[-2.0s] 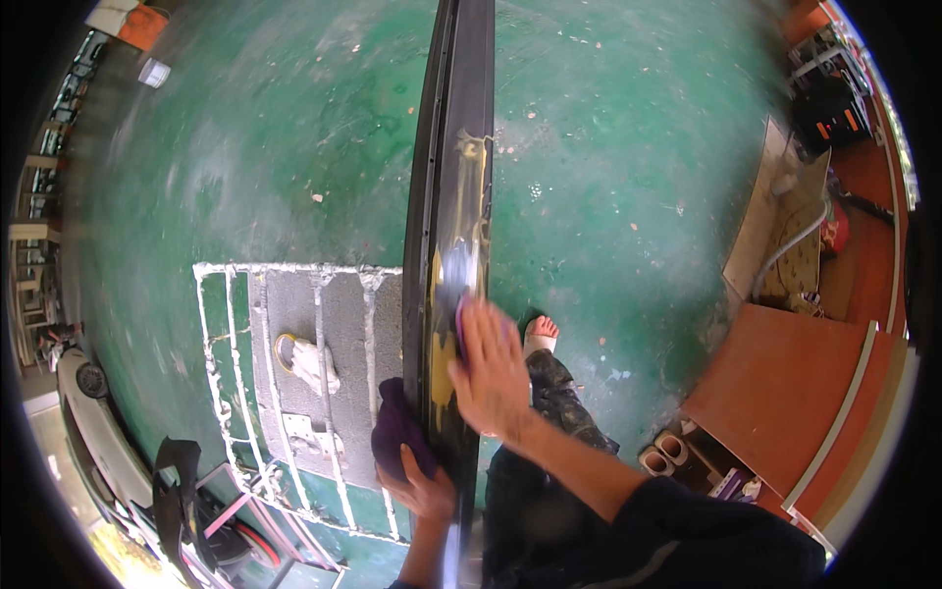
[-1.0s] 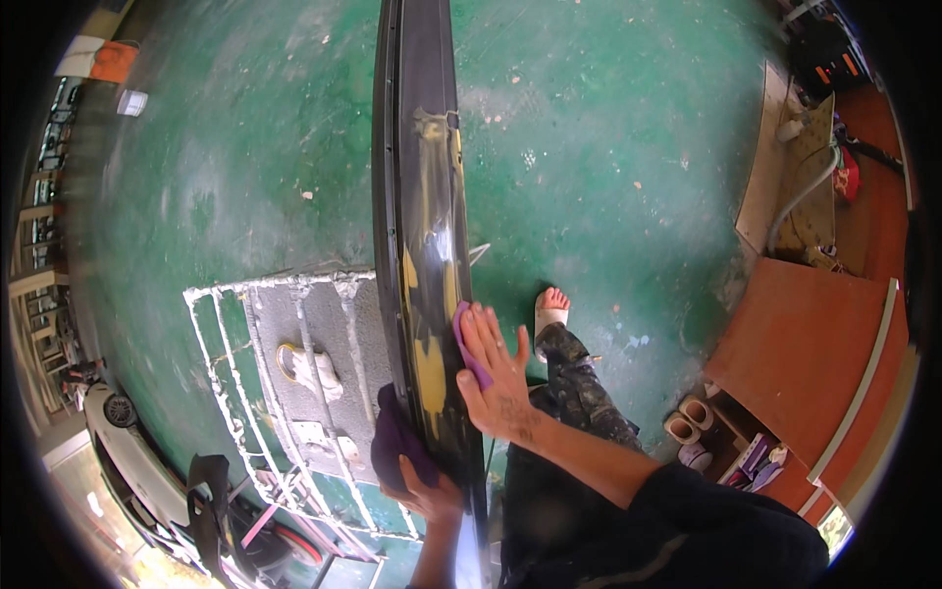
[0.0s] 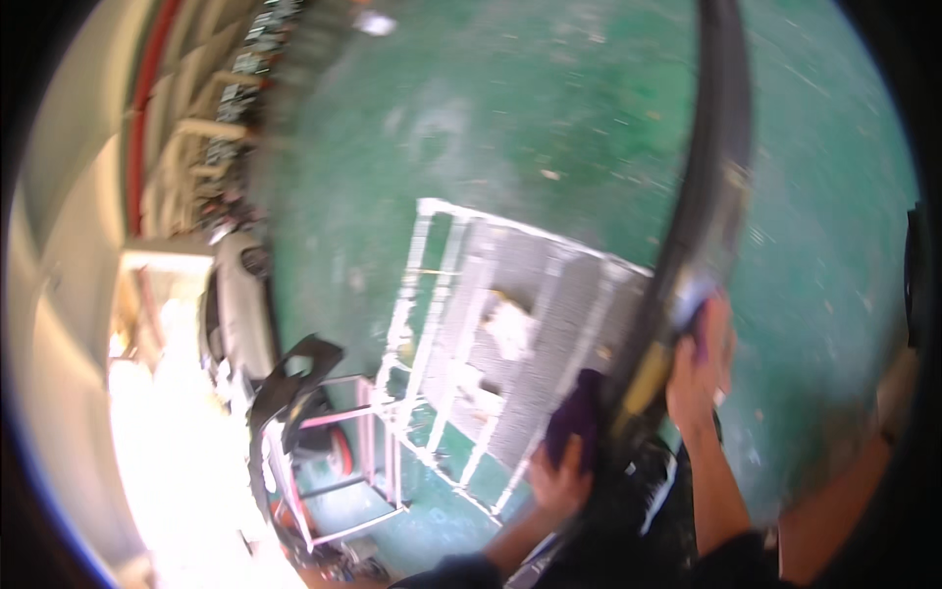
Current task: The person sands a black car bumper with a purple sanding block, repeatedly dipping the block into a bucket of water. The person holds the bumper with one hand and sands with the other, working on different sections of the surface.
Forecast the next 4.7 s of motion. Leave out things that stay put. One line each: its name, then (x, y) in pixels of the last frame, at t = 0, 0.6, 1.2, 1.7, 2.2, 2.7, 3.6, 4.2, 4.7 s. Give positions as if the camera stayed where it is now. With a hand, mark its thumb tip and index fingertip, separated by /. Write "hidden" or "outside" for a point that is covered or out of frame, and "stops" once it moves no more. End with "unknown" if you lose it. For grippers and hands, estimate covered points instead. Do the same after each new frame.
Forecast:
purple sanding pad: (702, 327) (649, 431) (633, 445) (665, 404) (690, 351) (682, 343) (711, 285) (712, 277) (708, 292)
dark purple cloth: (577, 421) (613, 385) (678, 255) (591, 423) (603, 415) (606, 417) stops
left hand: (583, 468)/(574, 438) (641, 419)/(643, 403) (665, 336)/(691, 306) (590, 462)/(568, 462) (599, 452)/(594, 418) (617, 449)/(599, 420) (630, 442)/(611, 424) stops
right hand: (683, 351)/(711, 310) (608, 461)/(628, 424) (605, 468)/(621, 432) (648, 412)/(677, 367) (667, 376)/(697, 331) (661, 377)/(675, 330) (711, 320)/(681, 317) (706, 321)/(680, 310) (713, 317)/(686, 310)

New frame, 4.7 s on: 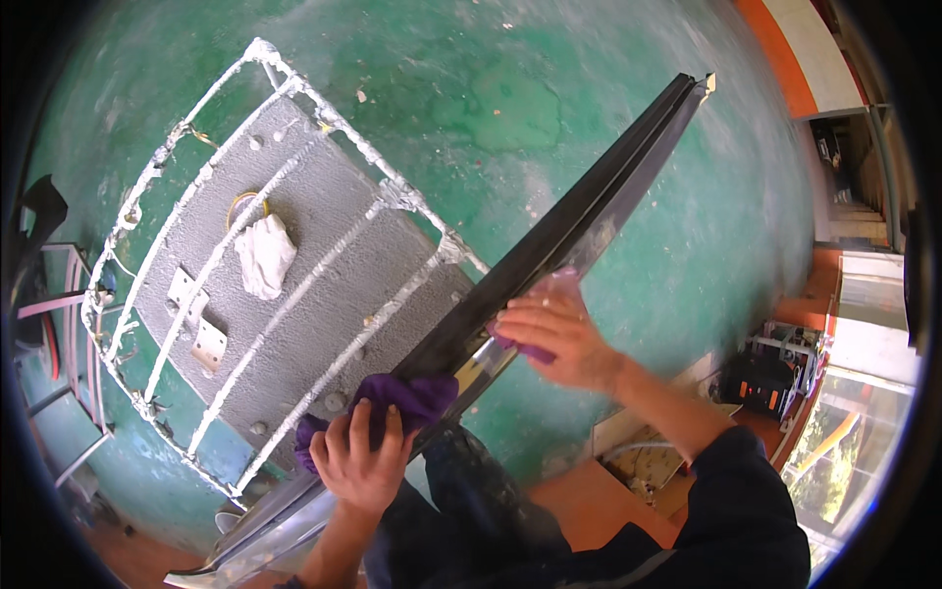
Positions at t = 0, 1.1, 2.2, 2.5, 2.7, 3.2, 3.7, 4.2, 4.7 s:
purple sanding pad: (542, 314) (576, 293) (581, 276) (591, 275) (587, 277) (588, 276) (572, 296) (554, 285) (485, 365)
dark purple cloth: (383, 409) (384, 407) (384, 407) (384, 406) (384, 406) (385, 406) (388, 402) (386, 404) (365, 427)
left hand: (407, 434)/(390, 413) (411, 426)/(390, 410) (411, 425)/(391, 410) (412, 426)/(391, 410) (411, 425)/(391, 410) (408, 427)/(388, 408) (403, 427)/(382, 405) (399, 432)/(371, 410) (369, 450)/(353, 456)
right hand: (531, 337)/(516, 321) (540, 322)/(529, 306) (547, 309)/(535, 293) (553, 305)/(539, 289) (555, 307)/(540, 291) (562, 305)/(545, 274) (539, 318)/(527, 288) (537, 300)/(557, 254) (461, 382)/(477, 332)

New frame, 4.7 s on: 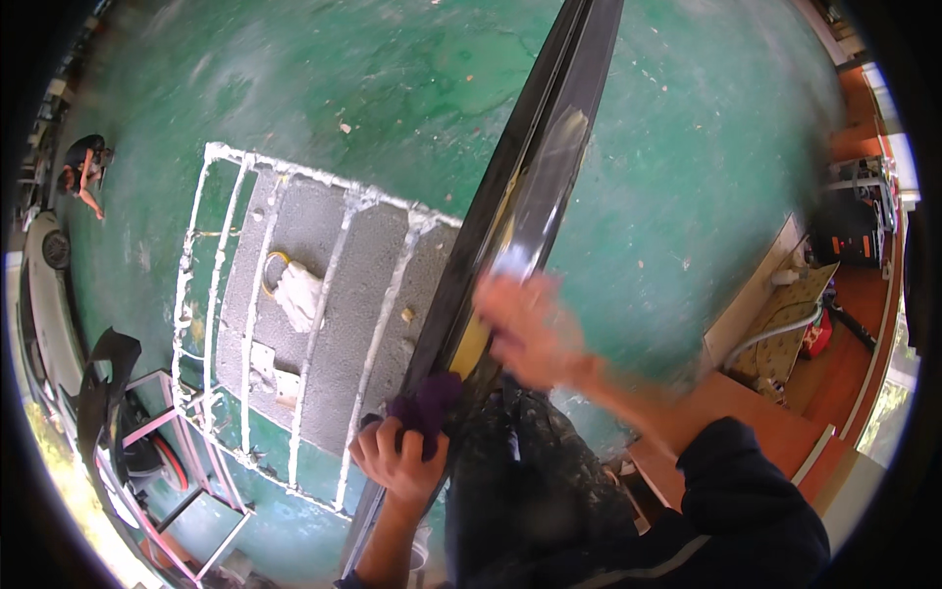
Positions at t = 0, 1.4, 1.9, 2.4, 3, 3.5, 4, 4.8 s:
purple sanding pad: (511, 312) (526, 211) (499, 328) (477, 318) (470, 332) (494, 247) (477, 415) (491, 380)
dark purple cloth: (421, 409) (425, 416) (421, 426) (416, 427) stops
right hand: (497, 337)/(487, 283) (484, 251)/(503, 192) (469, 365)/(472, 312) (451, 351)/(458, 295) (440, 361)/(451, 300) (483, 252)/(493, 194) (458, 435)/(438, 394) (466, 410)/(448, 370)

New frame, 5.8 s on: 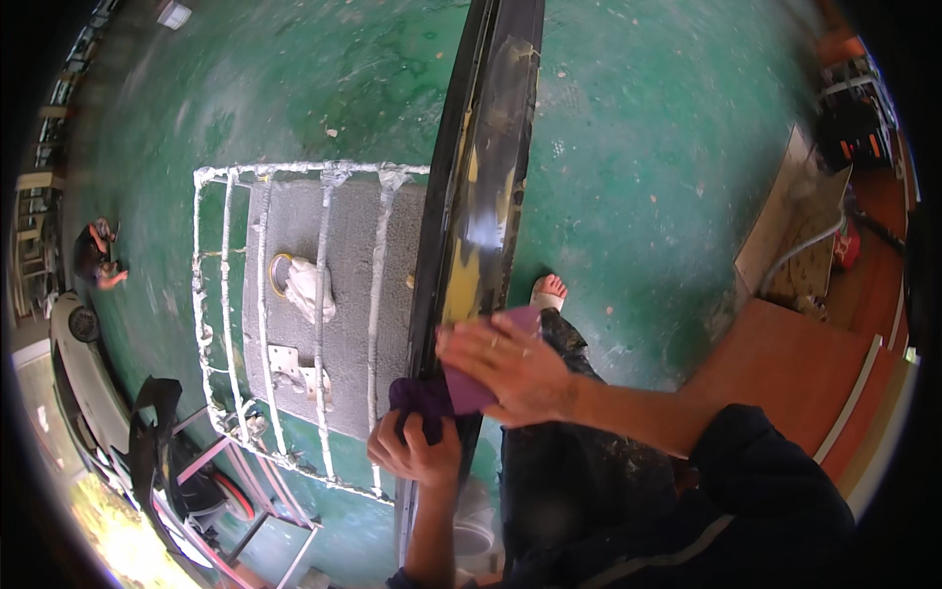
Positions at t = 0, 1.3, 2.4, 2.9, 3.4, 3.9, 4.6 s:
purple sanding pad: (490, 358) (484, 326) (476, 238) (492, 150) (476, 237) (488, 288) (487, 242)
right hand: (479, 396)/(444, 338) (464, 370)/(452, 317) (429, 301)/(444, 232) (431, 192)/(449, 125) (451, 274)/(451, 213) (470, 312)/(468, 253) (460, 275)/(462, 208)

